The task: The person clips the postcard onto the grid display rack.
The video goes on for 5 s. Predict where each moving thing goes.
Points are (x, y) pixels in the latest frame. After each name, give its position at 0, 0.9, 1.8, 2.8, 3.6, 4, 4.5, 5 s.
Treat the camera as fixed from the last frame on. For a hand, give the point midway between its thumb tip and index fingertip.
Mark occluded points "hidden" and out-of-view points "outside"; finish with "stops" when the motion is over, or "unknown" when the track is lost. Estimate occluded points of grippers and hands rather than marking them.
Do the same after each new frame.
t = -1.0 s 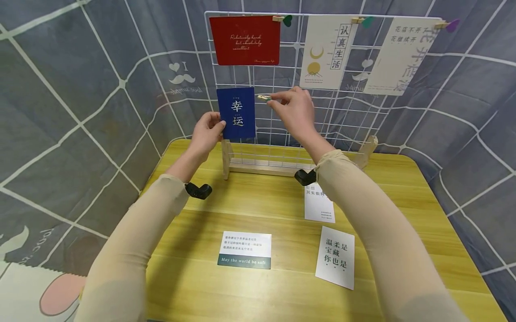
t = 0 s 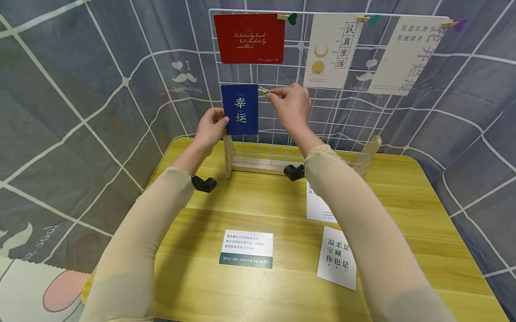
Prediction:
left hand: (224, 115) (225, 114) (225, 111) (225, 111) (223, 109) (220, 108) (219, 112) (229, 127)
right hand: (267, 91) (264, 90) (261, 88) (261, 87) (262, 91) (264, 95) (266, 109) (272, 130)

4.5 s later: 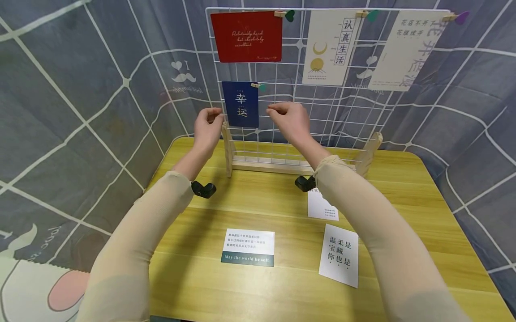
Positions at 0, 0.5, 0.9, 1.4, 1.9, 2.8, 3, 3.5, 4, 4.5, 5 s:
left hand: (218, 112) (229, 126) (241, 141) (251, 170) (247, 196) (235, 234) (235, 237) unknown
right hand: (265, 107) (272, 128) (284, 143) (310, 161) (347, 175) (372, 212) (374, 217) (372, 216) (370, 218) (371, 220) (375, 219)

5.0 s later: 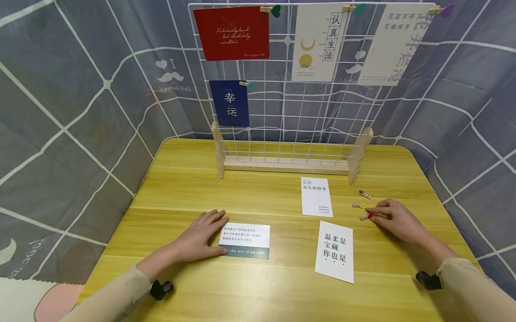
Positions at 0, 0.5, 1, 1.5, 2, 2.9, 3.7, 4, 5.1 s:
white postcard with green stripe: (244, 241) (244, 241) (244, 240) (248, 234) (249, 222) (259, 170) (274, 134) (277, 123) (282, 105)
wooden clip with red heart: (366, 216) (366, 217) (366, 216) (364, 216) (364, 216) (349, 167) (322, 120) (321, 108) (320, 94)
left hand: (225, 234) (225, 236) (224, 236) (226, 226) (228, 218) (237, 172) (248, 137) (252, 126) (255, 108)
right hand: (367, 215) (367, 216) (367, 216) (366, 217) (366, 218) (351, 168) (325, 123) (323, 111) (323, 94)

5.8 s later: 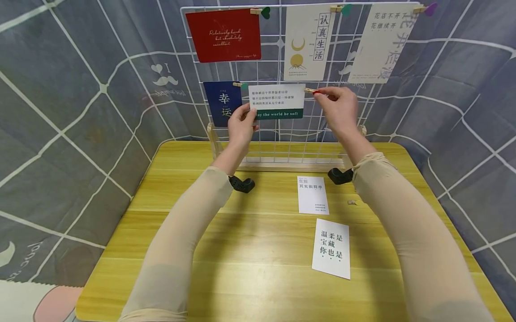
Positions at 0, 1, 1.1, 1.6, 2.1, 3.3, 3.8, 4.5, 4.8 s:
white postcard with green stripe: (277, 101) (288, 99) stops
wooden clip with red heart: (311, 91) (327, 89) (326, 89) (325, 90) (324, 89) stops
left hand: (251, 106) (260, 103) stops
right hand: (315, 92) (329, 90) (329, 90) (328, 90) (328, 89) stops

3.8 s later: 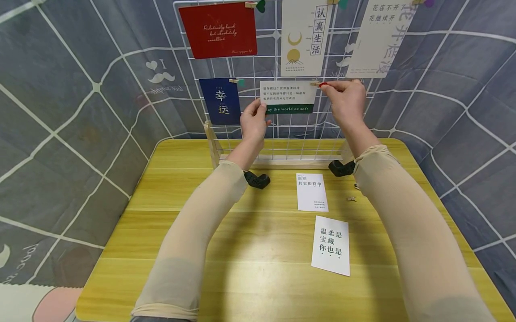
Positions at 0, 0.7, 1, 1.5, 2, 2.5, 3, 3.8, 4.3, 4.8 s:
left hand: (262, 100) (261, 100) (261, 101) (259, 103) (252, 111) (250, 124) (261, 142) (279, 169) (289, 183) (297, 194)
right hand: (321, 83) (322, 84) (322, 84) (322, 89) (324, 95) (326, 100) (332, 110) (334, 149) (342, 166) (351, 174)

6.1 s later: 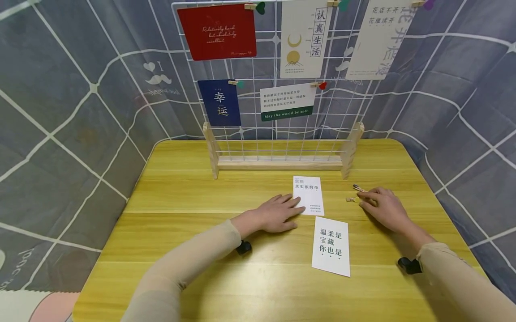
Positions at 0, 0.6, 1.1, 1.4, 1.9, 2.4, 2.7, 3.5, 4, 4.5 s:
white postcard with small black text: (308, 196) (292, 199) (271, 201) (264, 206) (259, 214) (262, 214) (263, 213) (263, 210) (263, 210) (268, 209)
left hand: (299, 217) (282, 221) (259, 222) (252, 229) (245, 228) (254, 213) (250, 211) (250, 213) (251, 214) (255, 208)

